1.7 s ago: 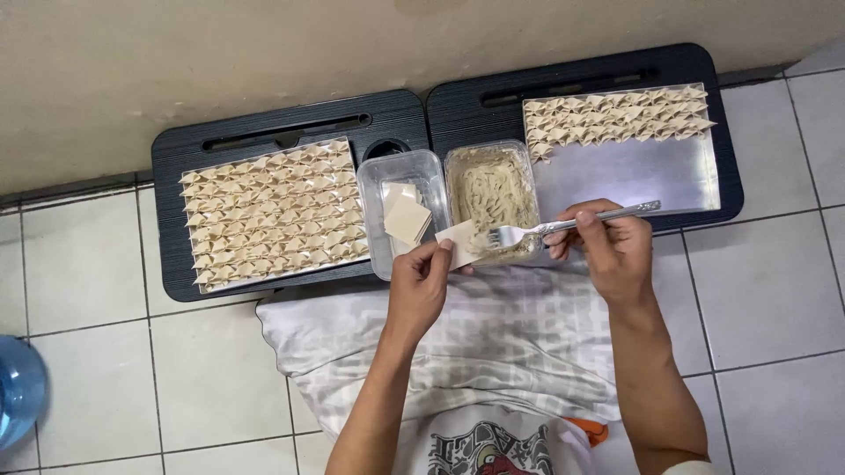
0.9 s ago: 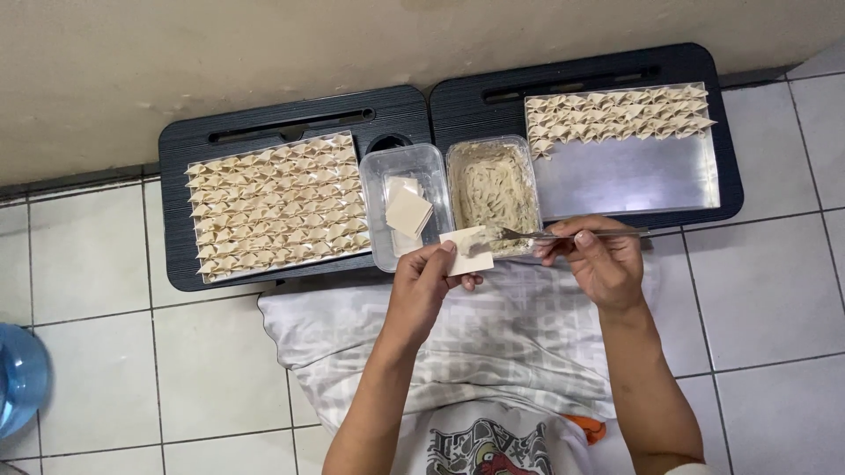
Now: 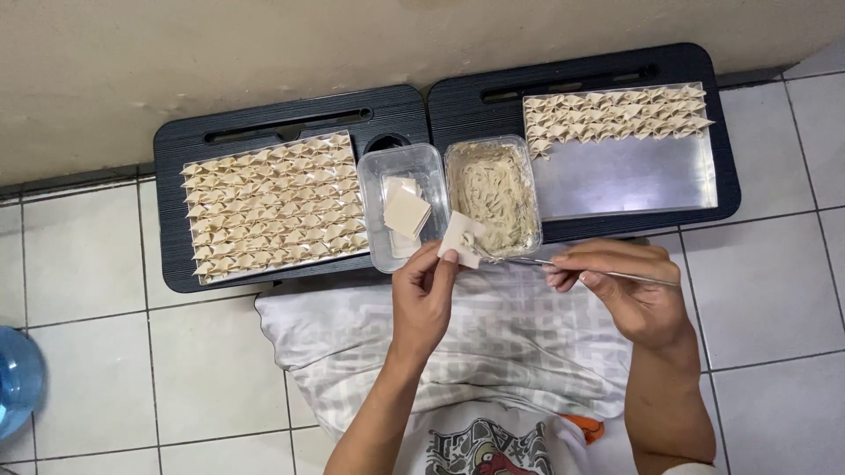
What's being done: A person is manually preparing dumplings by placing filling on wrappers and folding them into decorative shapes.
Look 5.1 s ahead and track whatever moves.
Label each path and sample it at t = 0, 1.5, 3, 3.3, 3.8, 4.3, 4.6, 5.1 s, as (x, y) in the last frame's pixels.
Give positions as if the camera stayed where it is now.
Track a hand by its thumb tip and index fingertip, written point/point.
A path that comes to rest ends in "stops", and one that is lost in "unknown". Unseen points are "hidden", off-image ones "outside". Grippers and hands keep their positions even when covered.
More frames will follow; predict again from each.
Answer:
silver metal fork: (576, 268) (576, 256) (589, 282) (585, 279) (590, 279) (591, 289) (592, 289) (608, 287)
right hand: (580, 271)/(557, 266) (581, 259)/(562, 250) (580, 299)/(571, 288) (584, 294)/(572, 268) (595, 294)/(579, 283) (595, 299)/(580, 281) (593, 302)/(580, 291) (611, 301)/(601, 287)

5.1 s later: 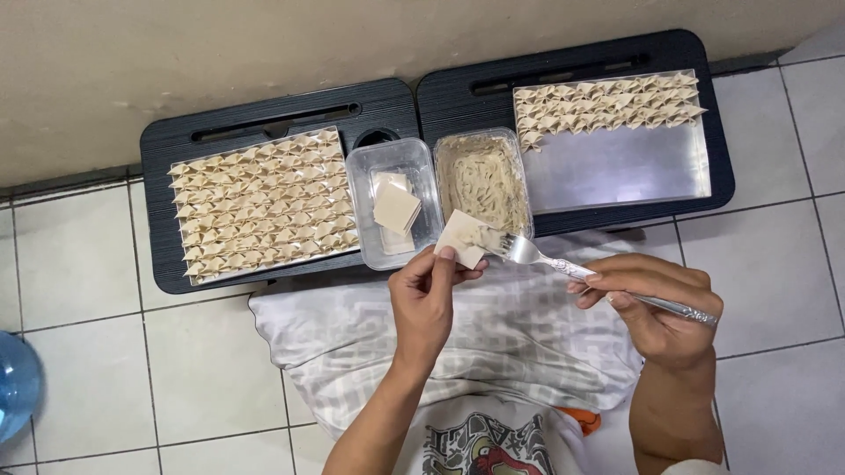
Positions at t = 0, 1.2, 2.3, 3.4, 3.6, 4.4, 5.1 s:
silver metal fork: (602, 281) (534, 202) (523, 214) stops
pale dumpling wrapper with filling: (463, 239) (440, 248) (455, 266) (453, 274) (451, 270) (453, 273) (456, 276)
left hand: (450, 251)/(472, 258) (419, 253)/(441, 243) (469, 285)/(469, 263) (463, 277)/(472, 272) (472, 274)/(471, 270) (468, 272)/(470, 282) (461, 274)/(466, 290)
right hand: (605, 295)/(595, 282) (568, 191)/(600, 157) (469, 263)/(474, 267) (468, 261)/(467, 259) (469, 258)/(465, 255) (471, 260)/(467, 257) (474, 264)/(469, 258)

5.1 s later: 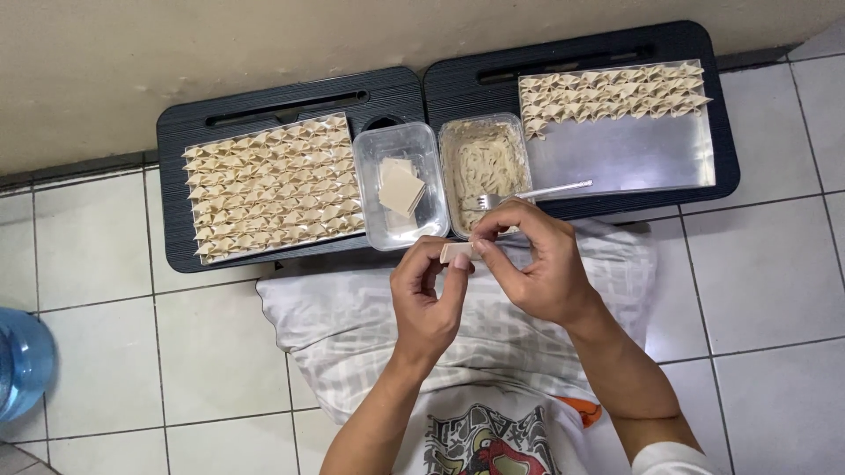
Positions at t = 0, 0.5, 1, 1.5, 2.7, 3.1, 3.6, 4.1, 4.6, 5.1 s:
pale dumpling wrapper with filling: (459, 252) (461, 247) (462, 247) (463, 251) (471, 255) (475, 251) (471, 251) (484, 255) (486, 264) (497, 271)
left hand: (465, 250)/(470, 266) (481, 248)/(482, 254) (478, 250)/(478, 256) (469, 252)/(471, 256) (472, 255)/(474, 259) (492, 259)/(488, 260) (496, 254)/(495, 256) (477, 270)/(472, 262) (483, 278)/(485, 271) (486, 276)/(495, 274)
right hand: (477, 241)/(473, 234) (480, 237)/(477, 233) (481, 237)/(480, 232) (481, 241)/(481, 236) (488, 244)/(486, 244) (492, 243)/(495, 238) (491, 244)/(493, 236) (500, 241)/(498, 235) (496, 247)/(493, 243) (501, 256)/(501, 247)

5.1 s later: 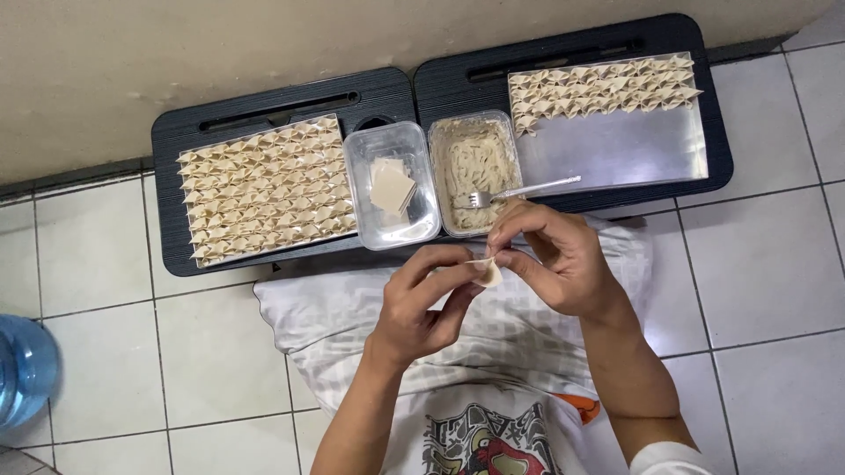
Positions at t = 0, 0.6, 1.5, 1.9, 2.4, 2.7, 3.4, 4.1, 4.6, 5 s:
pale dumpling wrapper with filling: (487, 270) (488, 284) (485, 272) (481, 271) (463, 253) (462, 252) (458, 253) (457, 262) (451, 265) (458, 276)
left hand: (477, 276)/(485, 273) (479, 282)/(479, 286) (492, 282)/(476, 276) (487, 276)/(482, 273) (458, 263)/(458, 263) (465, 262)/(456, 262) (459, 261)/(449, 265) (460, 270)/(450, 274) (453, 272)/(442, 274) (461, 283)/(449, 281)
right hand: (491, 255)/(492, 246) (488, 279)/(487, 260) (489, 267)/(499, 251) (490, 264)/(499, 252) (496, 263)/(511, 250) (486, 254)/(494, 254) (472, 265)/(471, 261) (473, 272)/(466, 262) (485, 272)/(472, 269) (481, 280)/(474, 274)

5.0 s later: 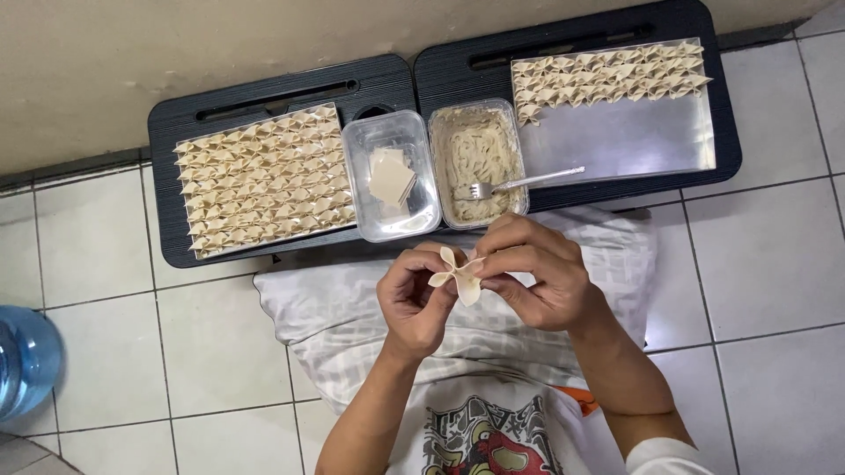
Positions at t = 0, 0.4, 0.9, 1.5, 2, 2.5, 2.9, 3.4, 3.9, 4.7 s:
pale dumpling wrapper with filling: (458, 273) (461, 273) (468, 282) (472, 286) (474, 288) (476, 292) stops
left hand: (462, 280)/(450, 277) (463, 279)/(454, 276) (465, 289)/(460, 285) (471, 287)/(463, 283) (473, 287)/(467, 283) (474, 297)/(467, 290) (479, 293)/(468, 287) (473, 288)/(469, 289) stops
right hand: (481, 278)/(474, 271) (484, 275)/(472, 270) (478, 284)/(483, 269) (483, 286)/(489, 264) (480, 284)/(489, 270) (480, 293)/(491, 270) (483, 290)/(493, 273) (482, 289)/(496, 275) (482, 293)/(499, 275) (486, 286)/(504, 273)

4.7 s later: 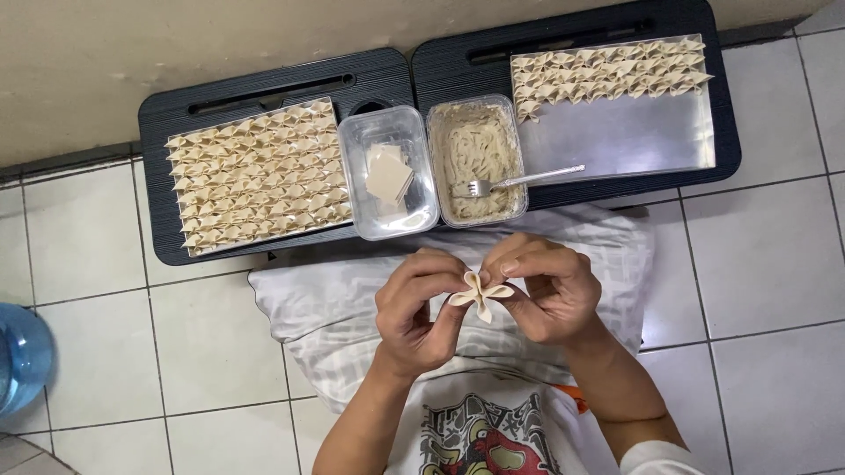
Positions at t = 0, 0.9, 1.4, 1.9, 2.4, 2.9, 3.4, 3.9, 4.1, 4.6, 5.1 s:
pale dumpling wrapper with filling: (479, 296) (482, 301) (484, 297) (492, 287) (501, 269) (512, 264) (504, 260) (621, 177) (627, 129) (554, 121) (546, 118)
left hand: (470, 286)/(470, 286) (476, 295)/(474, 296) (476, 289)/(474, 290) (483, 280)/(486, 280) (497, 281)/(494, 243) (515, 270)/(506, 243) (508, 266)/(493, 235) (485, 270)/(483, 250) (484, 266)/(485, 252) (480, 260)/(481, 251) (472, 241)/(474, 236)
right hand: (486, 286)/(506, 272) (489, 296)/(512, 283) (488, 290)/(512, 279) (496, 278)/(511, 276) (510, 255)/(525, 260) (533, 271)/(520, 242) (515, 258)/(506, 256) (643, 171)/(640, 169) (645, 130)/(641, 122) (567, 120)/(562, 109) (557, 118)/(553, 111)

